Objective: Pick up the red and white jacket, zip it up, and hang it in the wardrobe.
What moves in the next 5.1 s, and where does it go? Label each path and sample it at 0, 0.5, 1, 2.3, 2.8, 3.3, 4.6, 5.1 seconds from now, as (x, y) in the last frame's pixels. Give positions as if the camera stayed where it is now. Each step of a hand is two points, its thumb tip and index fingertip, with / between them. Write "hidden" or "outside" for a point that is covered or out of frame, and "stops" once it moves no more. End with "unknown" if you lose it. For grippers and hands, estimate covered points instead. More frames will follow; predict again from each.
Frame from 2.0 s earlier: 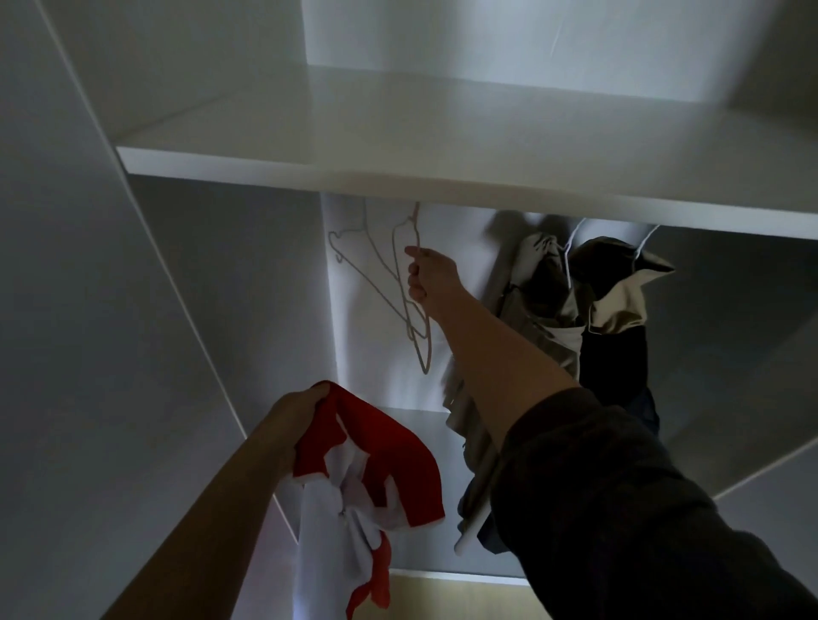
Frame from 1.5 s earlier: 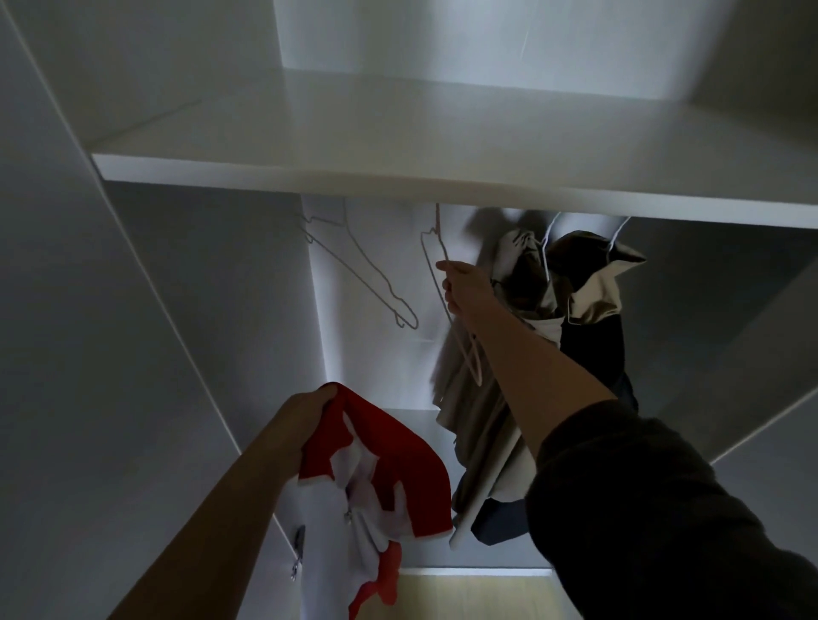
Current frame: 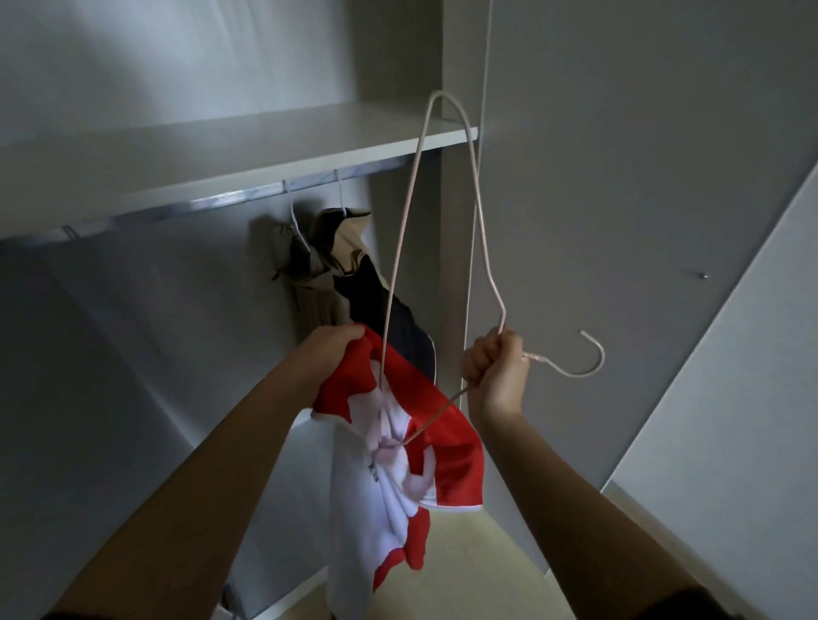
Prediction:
red and white jacket: (390, 460) (453, 483) (489, 517) (361, 382) (305, 320) (292, 302) (304, 326) (306, 325)
pale pink wire hanger: (460, 300) (472, 386) (516, 422) (333, 296) (266, 235) (251, 208) (254, 231) (254, 231)
left hand: (361, 329)/(362, 344) (337, 301)/(339, 318) (446, 312)/(430, 332) unknown
right hand: (492, 337)/(506, 355) (527, 403)/(541, 445) (509, 412)/(523, 447) (320, 297)/(340, 315) (260, 244)/(265, 249) (246, 221)/(255, 232) (280, 289)/(276, 285) (286, 287)/(283, 286)

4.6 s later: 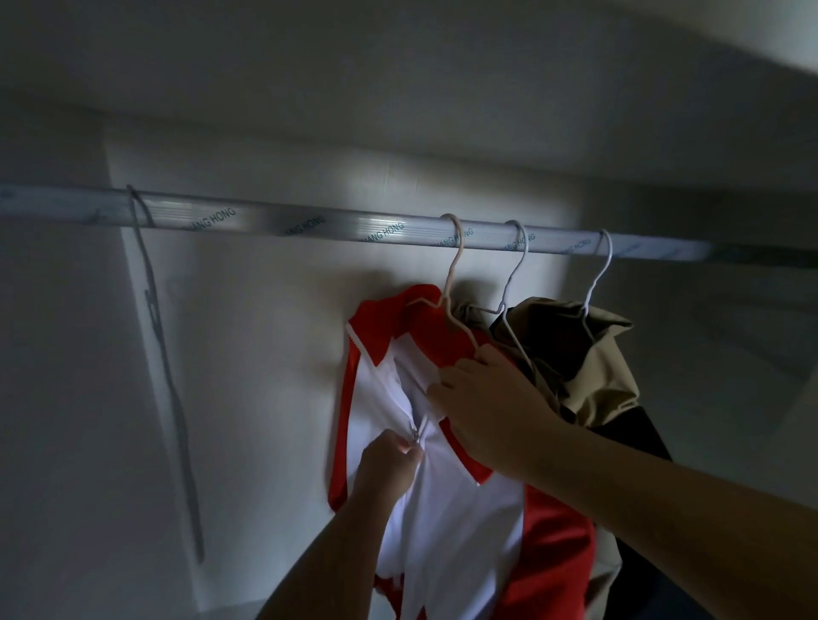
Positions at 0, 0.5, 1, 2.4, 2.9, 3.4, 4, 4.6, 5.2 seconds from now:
red and white jacket: (454, 499) (460, 503) (458, 509) (424, 512) (442, 502) (449, 473) (452, 468) (470, 491) (462, 531)
left hand: (416, 439)/(408, 451) (427, 445)/(425, 445) (396, 472)/(408, 487) (381, 500)/(369, 494) (391, 504)/(378, 510) (408, 315)/(391, 290) (376, 304)/(367, 310) (460, 333)/(459, 354) (448, 343)/(454, 345)
right hand: (444, 418)/(438, 407) (460, 420)/(454, 415) (483, 484)/(467, 468) (403, 392)/(408, 398) (418, 340)/(421, 346) (479, 348)/(483, 350) (496, 310)/(492, 344) (522, 464)/(511, 474) (537, 574)/(536, 577)

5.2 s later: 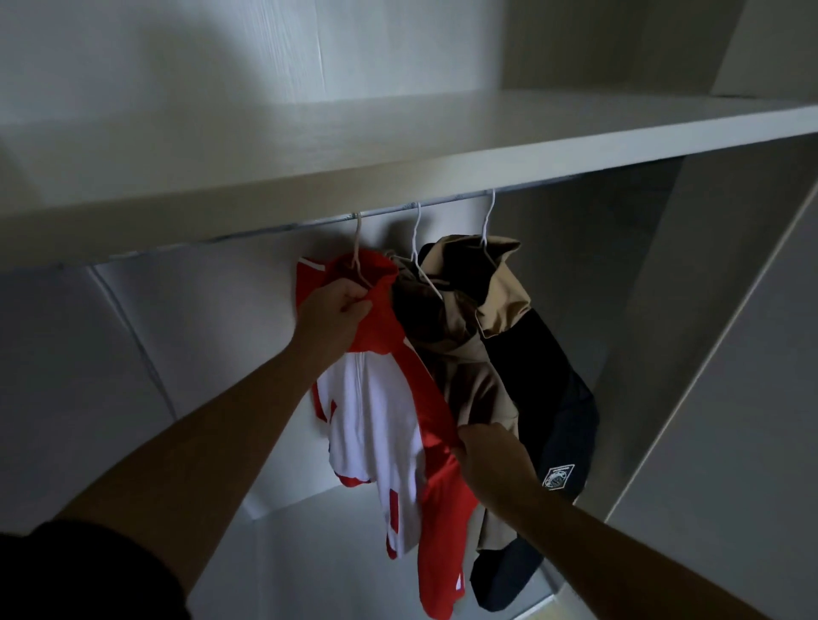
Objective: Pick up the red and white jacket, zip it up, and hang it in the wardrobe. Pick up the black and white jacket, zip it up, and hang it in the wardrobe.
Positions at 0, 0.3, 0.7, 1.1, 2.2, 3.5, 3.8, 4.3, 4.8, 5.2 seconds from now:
red and white jacket: (390, 422) (388, 420) (394, 412) (411, 406) hidden hidden hidden hidden hidden hidden
left hand: (366, 298)/(370, 300) (329, 314)/(310, 303) (351, 306)/(353, 320) (438, 438)/(444, 433) unknown
right hand: (452, 436)/(456, 438) (428, 405)/(433, 397) (430, 412)/(436, 406) (574, 490)/(566, 457) unknown

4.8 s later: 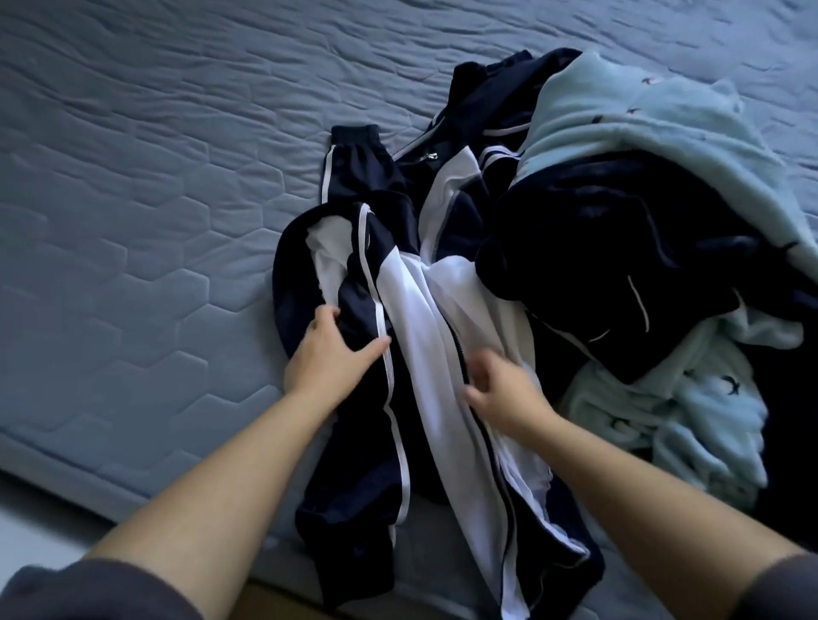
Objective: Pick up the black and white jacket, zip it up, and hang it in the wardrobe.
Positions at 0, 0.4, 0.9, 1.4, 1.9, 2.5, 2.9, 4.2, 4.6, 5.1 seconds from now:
black and white jacket: (415, 403) (414, 402) (419, 410) (428, 411) (425, 417) hidden hidden hidden hidden hidden
left hand: (384, 336)/(341, 316) (283, 391)/(262, 376) (384, 303)/(395, 241) (383, 279)/(397, 232) (361, 257)/(349, 255) unknown
right hand: (467, 385)/(467, 373) (379, 458)/(370, 454) (435, 330)/(417, 292) (462, 370)/(427, 354) (492, 348)/(467, 322) unknown

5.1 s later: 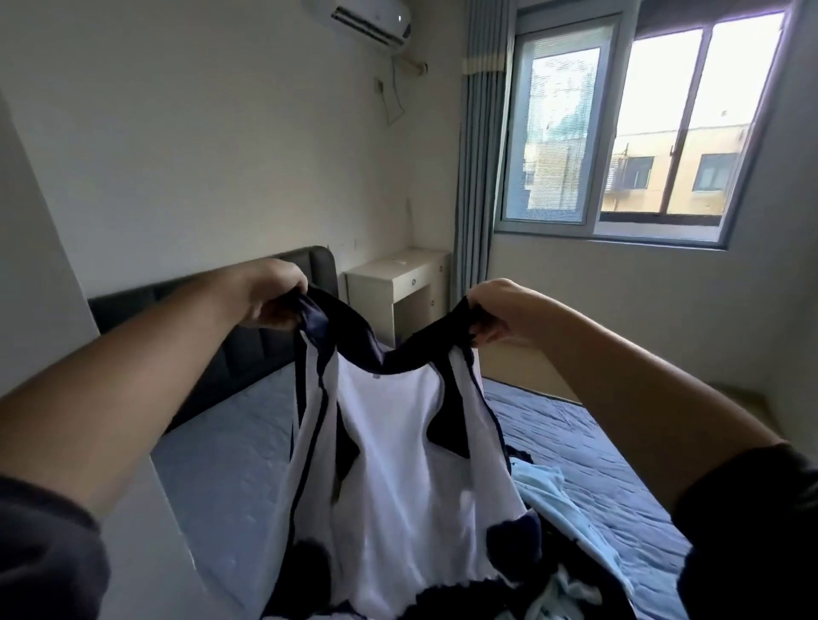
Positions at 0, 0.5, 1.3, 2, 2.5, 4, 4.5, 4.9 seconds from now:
black and white jacket: (396, 467) (441, 474) (455, 556) (456, 589) stops
left hand: (295, 298)/(305, 300) (386, 313)/(404, 322) outside outside outside outside outside outside
right hand: (467, 319)/(466, 323) (490, 318)/(478, 331) outside outside outside outside outside outside

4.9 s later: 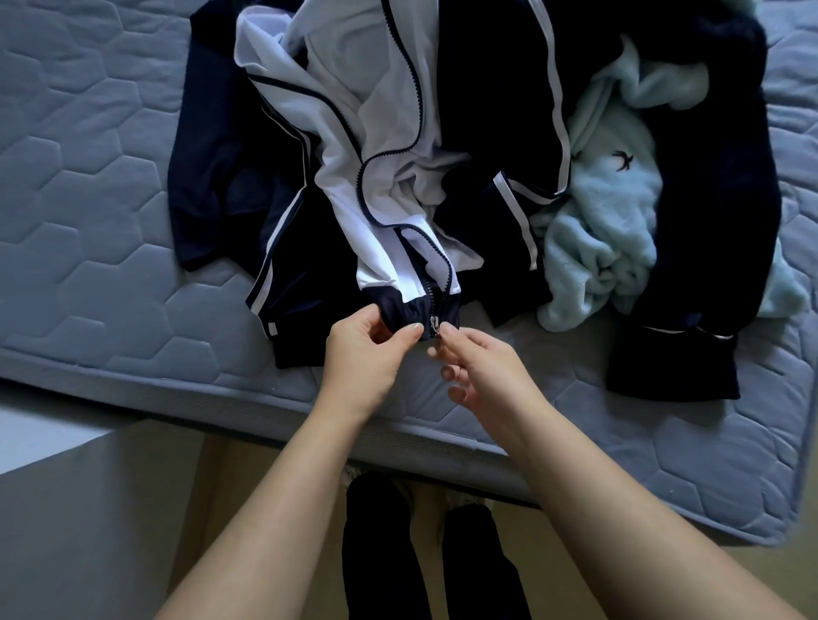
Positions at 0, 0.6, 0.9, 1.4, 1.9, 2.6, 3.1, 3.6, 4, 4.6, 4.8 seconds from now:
black and white jacket: (396, 173) (386, 175) (391, 184) (380, 161) (379, 184) (361, 193) (333, 184) (322, 185) hidden hidden hidden
left hand: (417, 324)/(402, 332) (397, 367)/(393, 369) (371, 397)/(360, 391) (396, 281)/(378, 303) (344, 349)/(342, 356) (353, 329)/(328, 343) outside/(297, 104) (237, 66)/(255, 27) unknown
right hand: (437, 326)/(429, 341) (426, 290)/(415, 297) (421, 240)/(407, 248) (402, 228)/(388, 233) (375, 158)/(357, 162) (335, 98)/(309, 99) (339, 112)/(312, 129) (339, 160)/(311, 179) unknown

